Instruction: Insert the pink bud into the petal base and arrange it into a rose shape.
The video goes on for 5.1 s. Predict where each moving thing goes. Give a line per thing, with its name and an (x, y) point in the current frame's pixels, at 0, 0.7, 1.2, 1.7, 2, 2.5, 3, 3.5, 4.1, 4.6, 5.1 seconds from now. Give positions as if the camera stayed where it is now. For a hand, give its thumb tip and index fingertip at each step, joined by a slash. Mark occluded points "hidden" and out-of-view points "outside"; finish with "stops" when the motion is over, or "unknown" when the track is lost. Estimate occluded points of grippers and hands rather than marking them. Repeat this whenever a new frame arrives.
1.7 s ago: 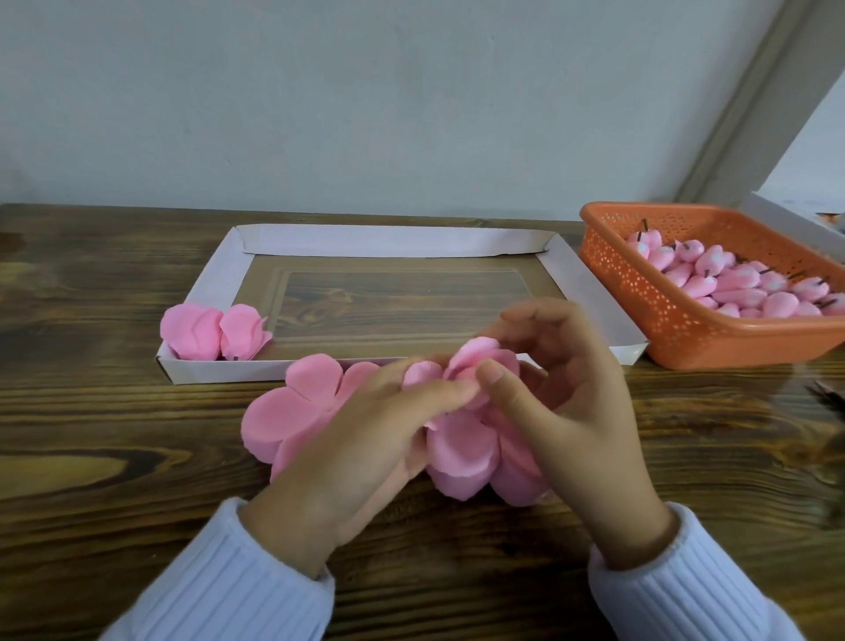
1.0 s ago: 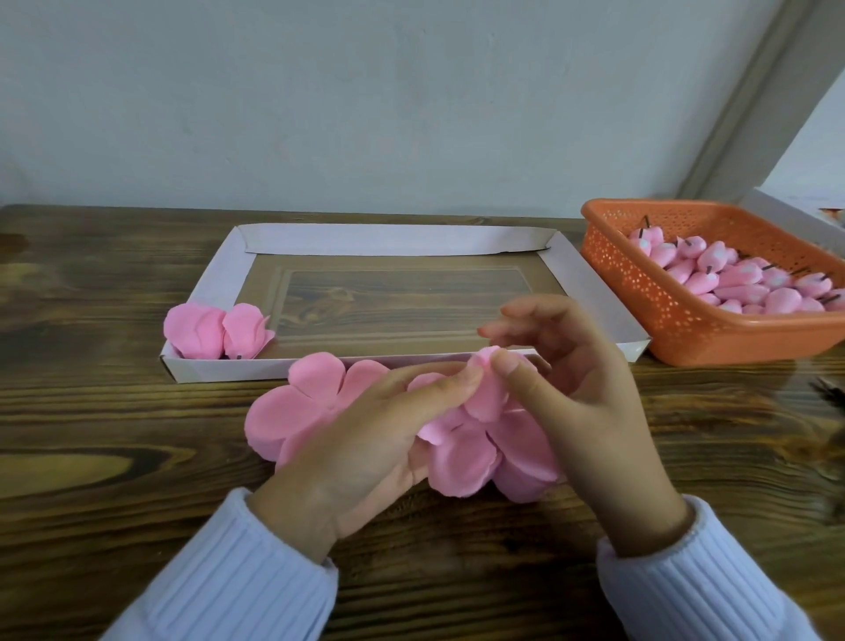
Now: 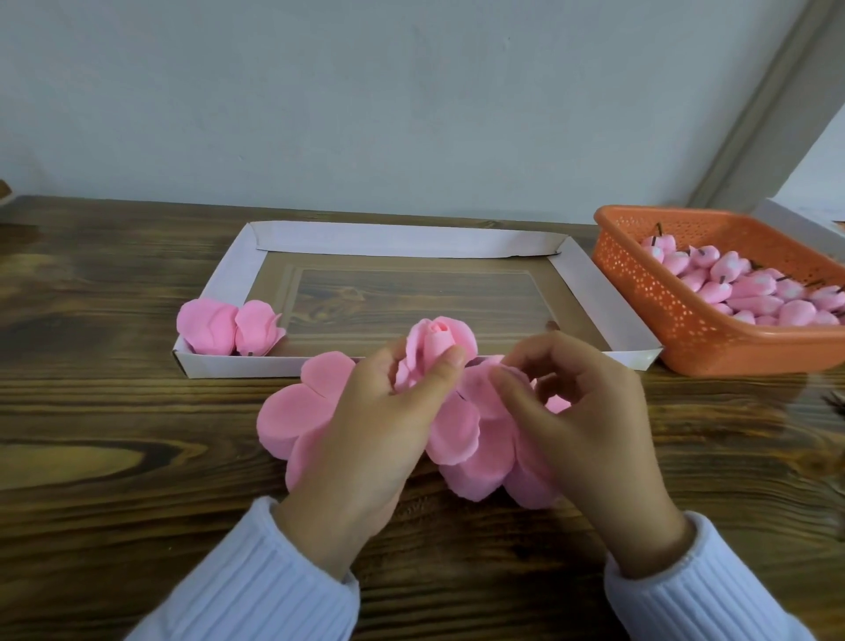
pink rose bud on a short stem: (438, 346) (460, 378) (481, 395) (502, 476) (472, 455) (449, 436) (463, 416) (473, 384) (467, 387) (452, 380) (443, 373)
pink five-petal layer (inner): (456, 390) (484, 416) (509, 425) (487, 449) (506, 444) (484, 426) (478, 423) (479, 414) (488, 413) (480, 418) (476, 413)
left hand: (466, 347)/(473, 349) (507, 375)/(518, 364) (519, 391)/(548, 396) (487, 396)/(519, 439) (514, 418)/(554, 406) (481, 418)/(495, 392) (486, 370)/(490, 367) (482, 375)/(500, 360) (484, 434)/(501, 390) (489, 398)/(501, 388) (492, 382)/(490, 362)
right hand: (491, 373)/(496, 372) (499, 362)/(521, 327) (493, 366)/(520, 326) (469, 385)/(497, 346) (493, 362)/(502, 336) (434, 448)/(437, 418) (455, 425)/(449, 396) (474, 389)/(465, 369) (463, 403)/(465, 378) (480, 372)/(485, 373) (503, 364)/(503, 367)

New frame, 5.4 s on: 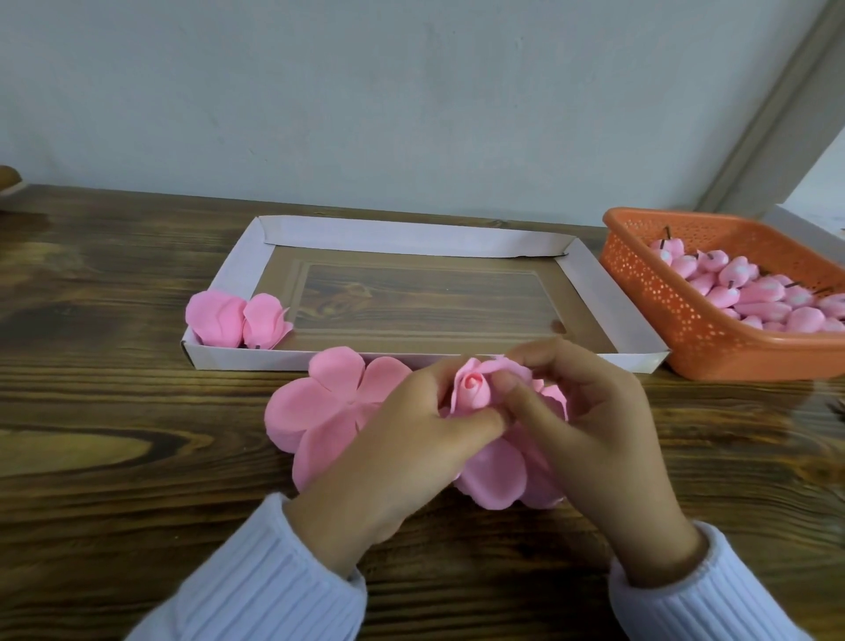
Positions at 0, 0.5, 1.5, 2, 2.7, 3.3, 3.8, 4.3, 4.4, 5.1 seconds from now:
pink rose bud on a short stem: (473, 390) (440, 371) (482, 410) (467, 391) (481, 402) (454, 382) (474, 393) (457, 377) (450, 369) (443, 363)
pink five-petal layer (inner): (491, 416) (478, 408) (503, 426) (500, 423) (502, 426) (479, 410) (487, 414) (476, 407) (470, 403) (470, 400)
left hand: (512, 404)/(538, 382) (486, 377)/(511, 391) (525, 424)/(540, 384) (519, 393)/(529, 382) (518, 429)/(531, 402) (499, 406)/(509, 406) (507, 436)/(516, 377) (515, 392)/(509, 383) (503, 387)/(508, 367) (498, 369)/(525, 367)
right hand: (494, 375)/(485, 368) (500, 372)/(493, 359) (500, 378)/(501, 369) (496, 369)/(510, 335) (494, 380)/(517, 344) (488, 382)/(470, 349) (487, 385)/(488, 373) (521, 359)/(524, 319) (521, 357)/(513, 343) (508, 372)/(505, 369)

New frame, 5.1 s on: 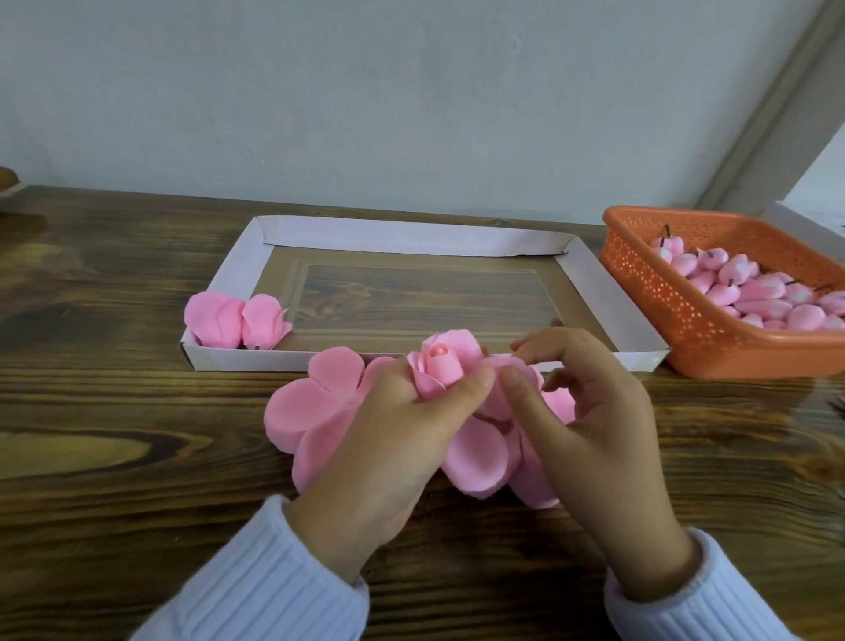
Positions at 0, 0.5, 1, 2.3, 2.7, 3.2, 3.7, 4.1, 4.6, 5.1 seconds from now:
pink rose bud on a short stem: (442, 363) (468, 390) (472, 399) (483, 388) (490, 396) (395, 337) (438, 362) (470, 373) (458, 374) (479, 400)
pink five-petal layer (inner): (469, 400) (489, 412) (489, 418) (495, 413) (487, 420) (417, 353) (456, 373) (489, 383) (480, 384) (493, 396)
left hand: (498, 369)/(524, 367) (495, 413)/(510, 453) (519, 433)/(536, 398) (529, 419)/(552, 462) (535, 427)/(562, 389) (469, 341)/(480, 350) (506, 363)/(486, 362) (544, 417)/(524, 385) (520, 416)/(508, 374) (540, 430)/(525, 396)
right hand: (507, 372)/(504, 369) (485, 379)/(470, 353) (490, 383)/(473, 377) (530, 357)/(534, 338) (507, 362)/(524, 334) (459, 400)/(456, 408) (497, 375)/(498, 370) (500, 373)/(532, 338) (510, 370)/(517, 355) (545, 366)/(518, 346)

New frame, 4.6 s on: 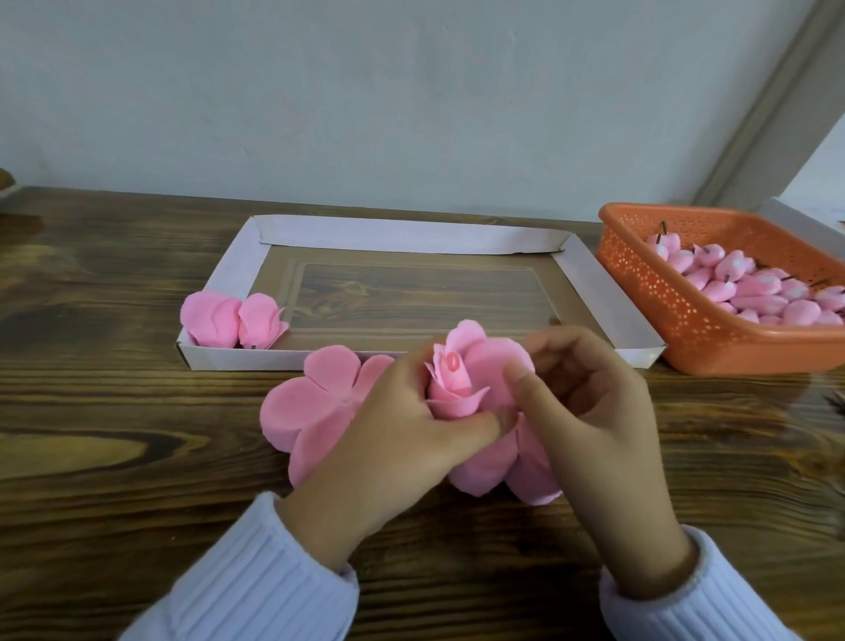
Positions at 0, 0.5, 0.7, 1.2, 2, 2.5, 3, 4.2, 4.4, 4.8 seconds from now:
pink rose bud on a short stem: (453, 371) (474, 397) (468, 400) (420, 371) (429, 372) (435, 395) (423, 392) (278, 344) (282, 346) (286, 347)
pink five-petal layer (inner): (475, 381) (488, 393) (476, 399) (429, 371) (435, 379) (443, 398) (431, 394) (276, 346) (281, 348) (284, 349)
pink five-petal layer (outer): (334, 403) (334, 403) (334, 403) (334, 403) (334, 403) (334, 403) (334, 403) (334, 403) (334, 403) (355, 414)
left hand: (516, 412)/(503, 371) (534, 426)/(519, 393) (520, 427)/(539, 407) (502, 354)/(497, 356) (530, 386)/(519, 389) (538, 388)/(535, 427) (528, 379)/(515, 430) (233, 265)/(245, 321) (239, 269)/(257, 316) (243, 269)/(264, 312)
right hand: (504, 367)/(512, 352) (539, 362)/(511, 342) (495, 390)/(462, 367) (516, 359)/(488, 325) (461, 398)/(411, 380) (465, 390)/(408, 409) (461, 408)/(414, 390) (368, 372)/(376, 353) (379, 363)/(375, 354) (359, 364)/(365, 366)

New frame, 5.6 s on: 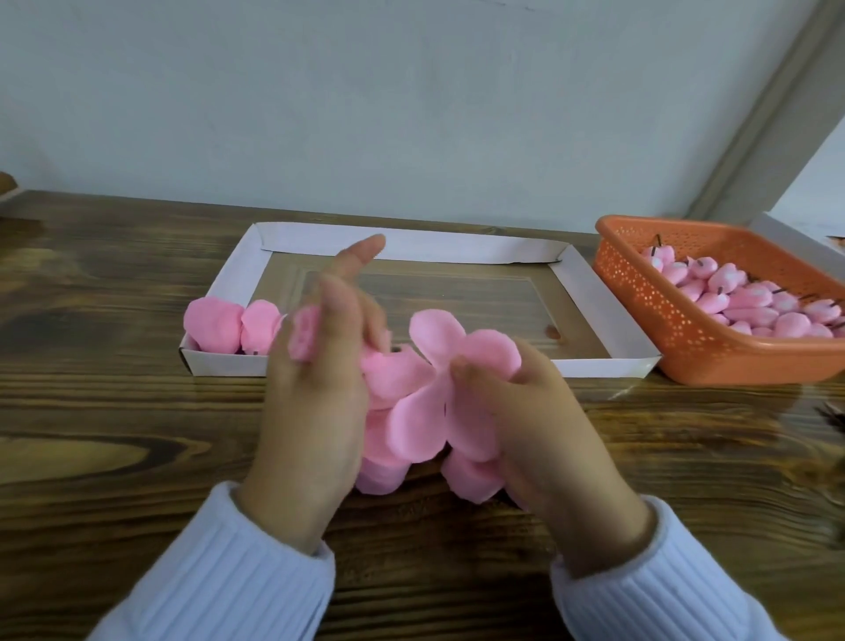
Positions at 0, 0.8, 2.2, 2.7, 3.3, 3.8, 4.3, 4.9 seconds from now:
pink rose bud on a short stem: (308, 334) (390, 385) hidden (389, 361) (381, 356) (389, 352) (397, 348) (421, 363)
pink five-petal layer (inner): (306, 337) (392, 387) hidden (395, 359) (387, 357) (395, 357) (402, 357) (423, 374)
pink five-petal layer (outer): (442, 383) (460, 371) (440, 380) (437, 386) (431, 401) (435, 398) (438, 395) (453, 389)
left hand: (316, 232)/(384, 313) (437, 340)/(481, 298) unknown
right hand: (454, 360)/(451, 366) (449, 361)/(463, 363) (463, 361)/(430, 336) (442, 367)/(431, 348) (425, 389)/(413, 346) unknown

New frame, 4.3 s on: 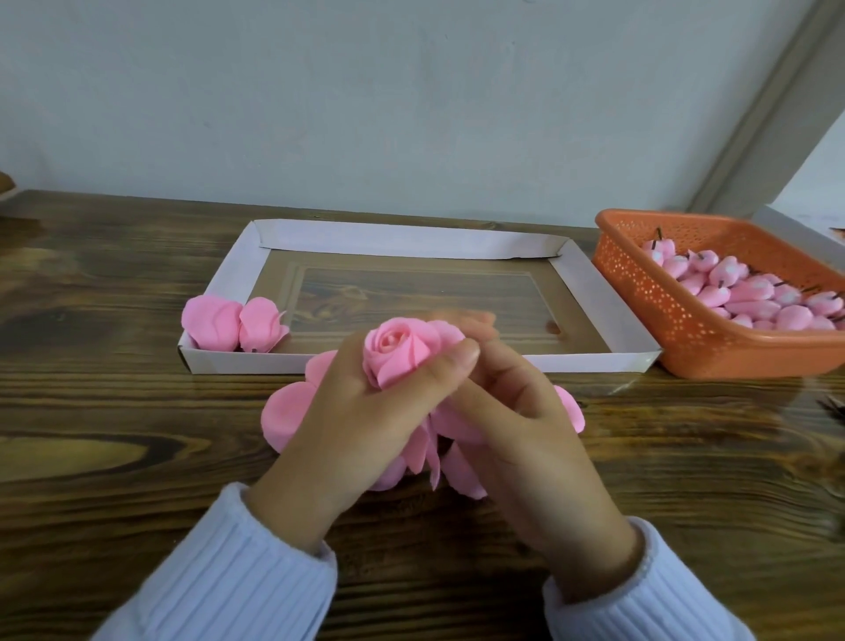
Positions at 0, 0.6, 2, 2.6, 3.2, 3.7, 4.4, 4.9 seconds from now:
pink rose bud on a short stem: (393, 344) (418, 359) (411, 353) (388, 332) (388, 318) (428, 341) (371, 313) (379, 318)
pink five-petal layer (inner): (399, 353) (419, 369) (414, 364) (389, 344) (392, 331) (430, 354) (379, 323) (386, 328)
pink five-petal layer (outer): (433, 390) (446, 384) (453, 375) (430, 364) (431, 363) (460, 378) (420, 344) (423, 347)
left hand: (462, 361)/(454, 340) (489, 360)/(497, 333) (483, 357)/(490, 361) (482, 326)/(463, 308) (440, 329)/(436, 307) (483, 365)/(488, 340) (425, 341)/(430, 306) (432, 348)/(433, 315)
right hand: (431, 370)/(404, 332) (454, 359)/(450, 365) (472, 349)/(474, 356) (451, 353)/(448, 333) (452, 366)/(455, 361) (474, 345)/(478, 339) (444, 378)/(439, 392) (433, 379)/(430, 393)

